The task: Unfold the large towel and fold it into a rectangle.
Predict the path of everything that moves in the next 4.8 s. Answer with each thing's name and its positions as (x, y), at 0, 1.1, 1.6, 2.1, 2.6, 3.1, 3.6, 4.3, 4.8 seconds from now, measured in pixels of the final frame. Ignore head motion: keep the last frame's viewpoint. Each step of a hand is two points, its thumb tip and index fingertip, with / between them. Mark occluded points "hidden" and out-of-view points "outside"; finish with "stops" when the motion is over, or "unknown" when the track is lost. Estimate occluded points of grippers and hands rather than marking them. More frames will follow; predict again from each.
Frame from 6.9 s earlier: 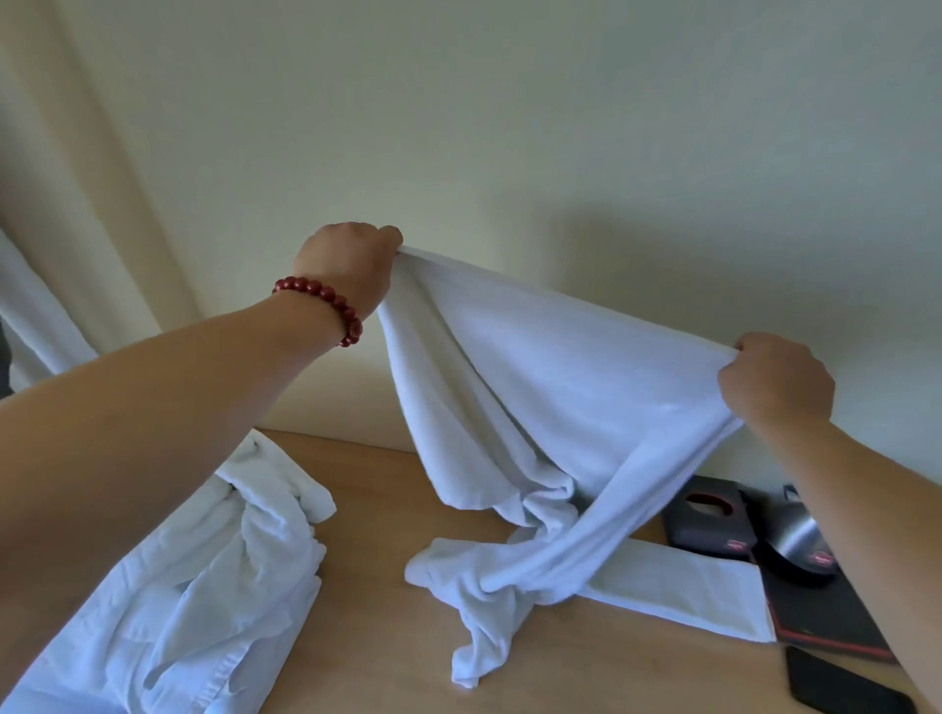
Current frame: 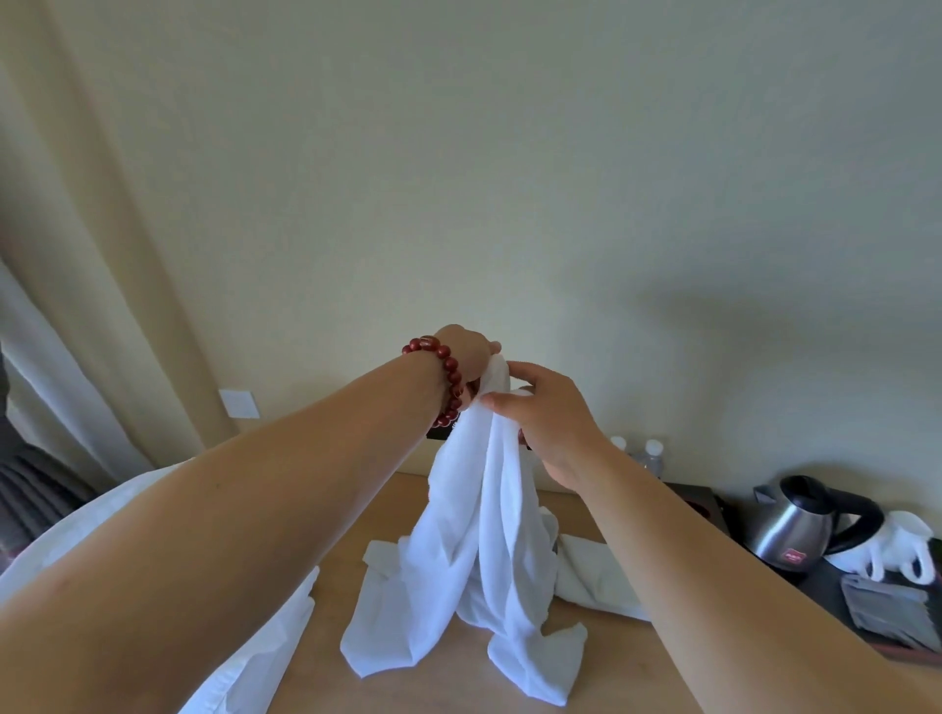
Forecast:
large white towel: (478, 537) (487, 539) (499, 547) (504, 552) (525, 550) (523, 544) (526, 529) (504, 548) (496, 556)
left hand: (503, 345)/(503, 364) (533, 402)/(523, 394) (550, 437)/(531, 417) (540, 398)/(526, 408) (543, 378)/(509, 365) (566, 429)/(544, 426) (548, 421)/(533, 431) (487, 390)/(494, 425) (502, 389)/(516, 417)
right hand: (483, 397)/(483, 369) (551, 372)/(524, 381) (566, 374)/(540, 384) (566, 366)/(559, 378) (582, 367)/(552, 379) (586, 356)/(573, 368) (574, 363)/(569, 381) (507, 402)/(496, 406) (512, 421)/(494, 409)

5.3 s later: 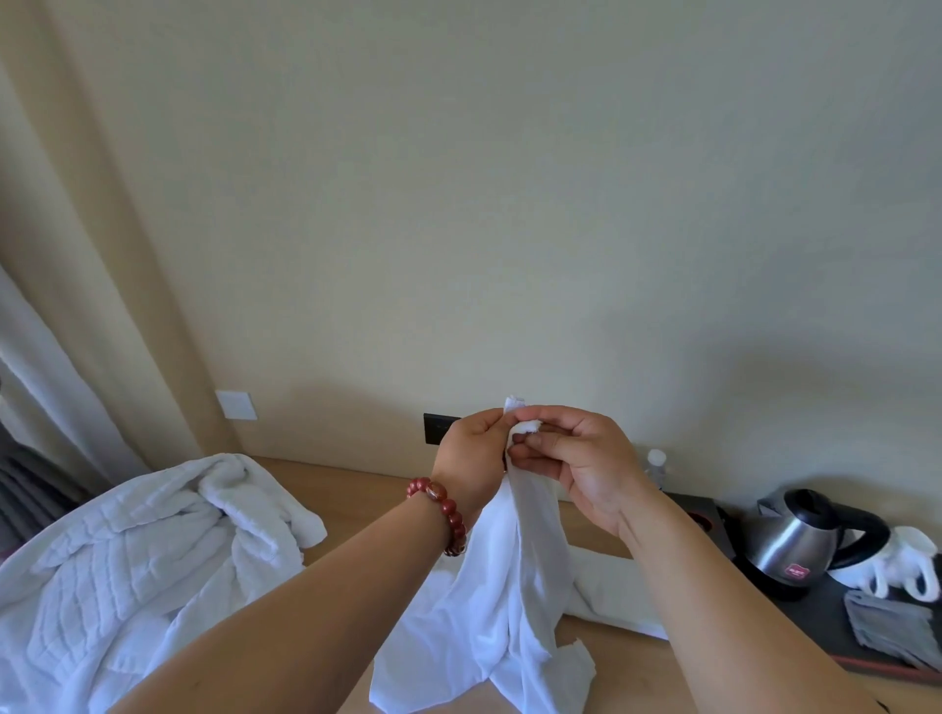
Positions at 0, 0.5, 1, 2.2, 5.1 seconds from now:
large white towel: (500, 581) (501, 584) (502, 593) (523, 615) (538, 535)
left hand: (518, 415)/(540, 426) (525, 427)/(529, 450) (515, 444)/(515, 468) (549, 476)/(535, 478) (361, 467)/(364, 473)
right hand: (529, 444)/(515, 422) (528, 429)/(514, 418) (520, 438)/(514, 439) (573, 433)/(580, 472) (732, 245)/(749, 286)

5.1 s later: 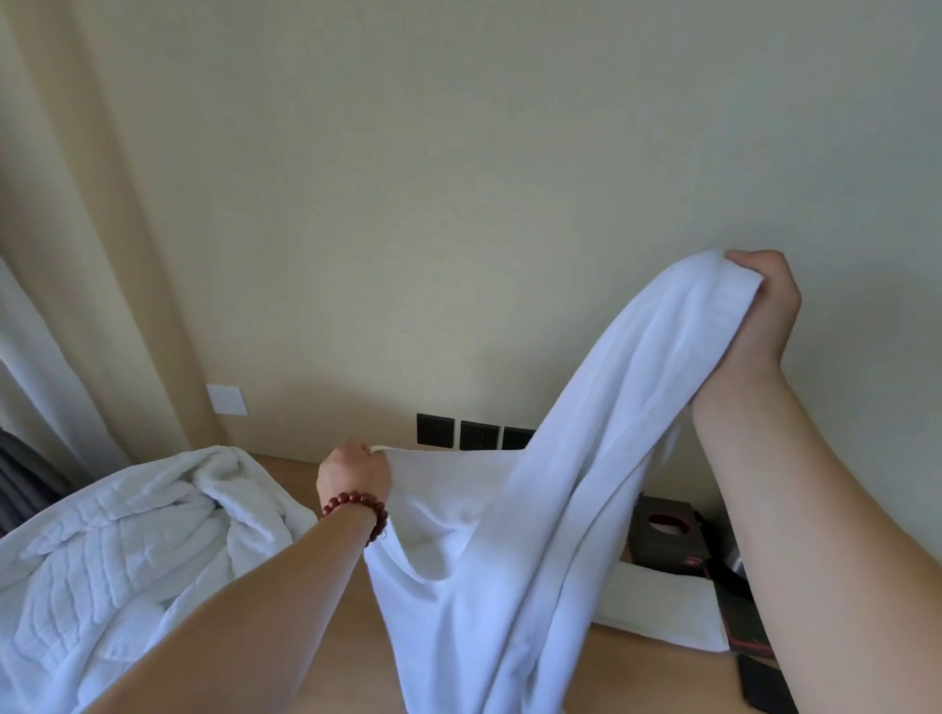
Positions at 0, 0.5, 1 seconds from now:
large white towel: (537, 523) (503, 508) (545, 470)
left hand: (364, 459)/(367, 465) (309, 372)/(316, 373) (227, 398)/(236, 390)
right hand: (721, 262)/(735, 299) (725, 332)/(737, 355) (830, 292)/(837, 315)

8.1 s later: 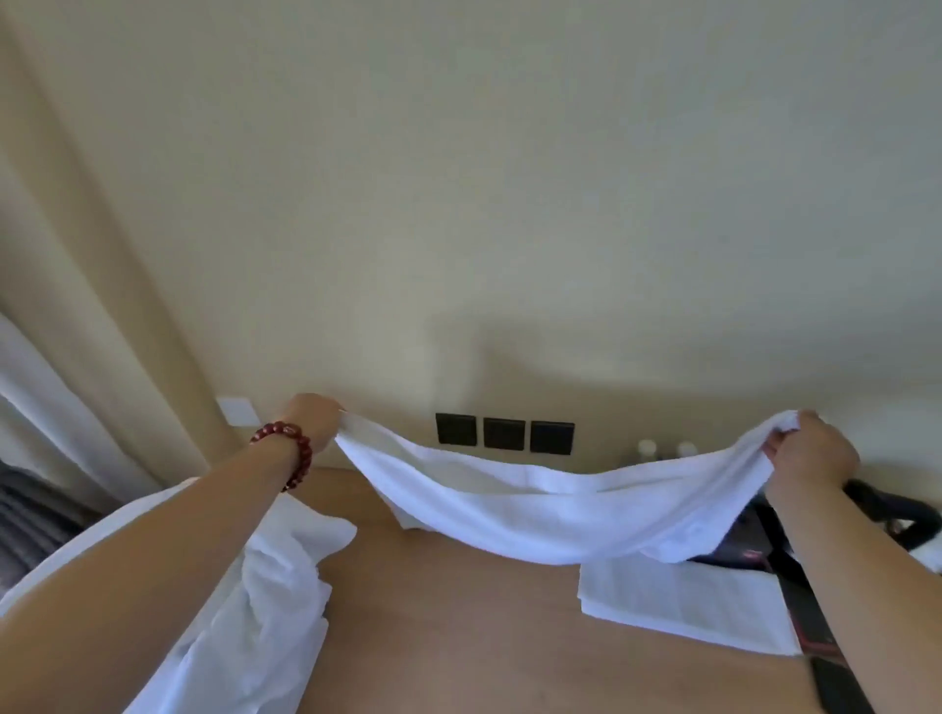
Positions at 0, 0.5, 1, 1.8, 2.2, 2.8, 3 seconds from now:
large white towel: (552, 508) (551, 567) (549, 627) (546, 631) (548, 635) stops

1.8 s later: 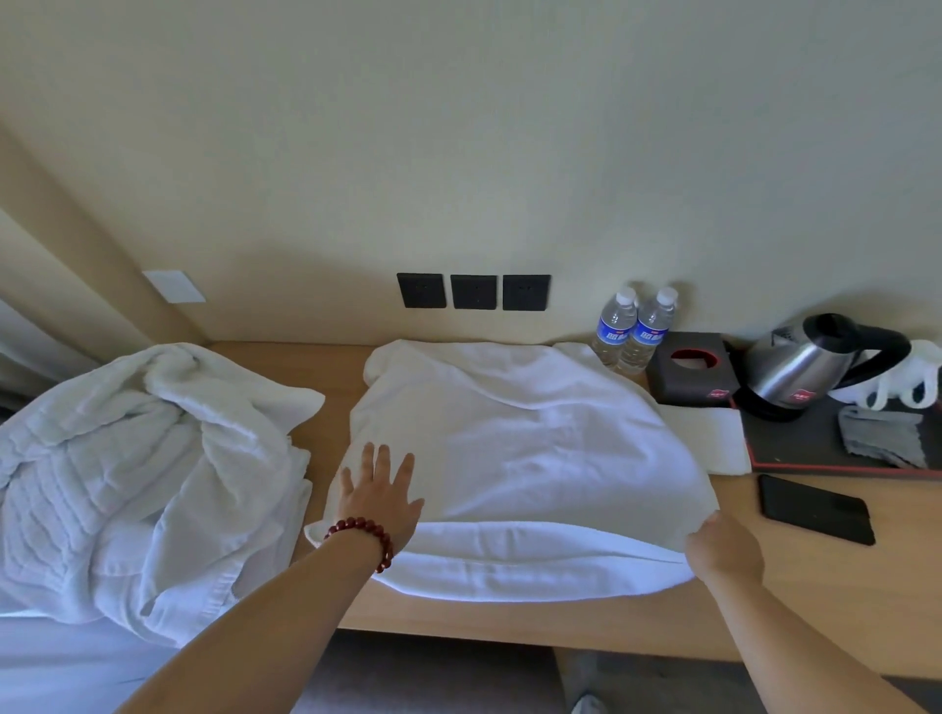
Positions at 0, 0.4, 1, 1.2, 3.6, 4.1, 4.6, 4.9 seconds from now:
large white towel: (518, 468) (521, 472) (526, 474) (524, 473) (514, 493) (508, 487) (504, 486) (503, 475)
left hand: (419, 492)/(405, 450) (393, 583)/(381, 544) (357, 560)/(366, 521) (346, 568)/(361, 550) (383, 503)/(343, 481) (355, 462)/(326, 475) (371, 454)/(358, 466) (338, 398)/(310, 425)
right hand: (705, 540)/(703, 538) (747, 614)/(750, 602) (559, 582)/(566, 560) (557, 599)/(564, 569) (698, 570)/(734, 557) (658, 464)/(675, 477) (639, 463)/(642, 460) (653, 435)/(666, 425)

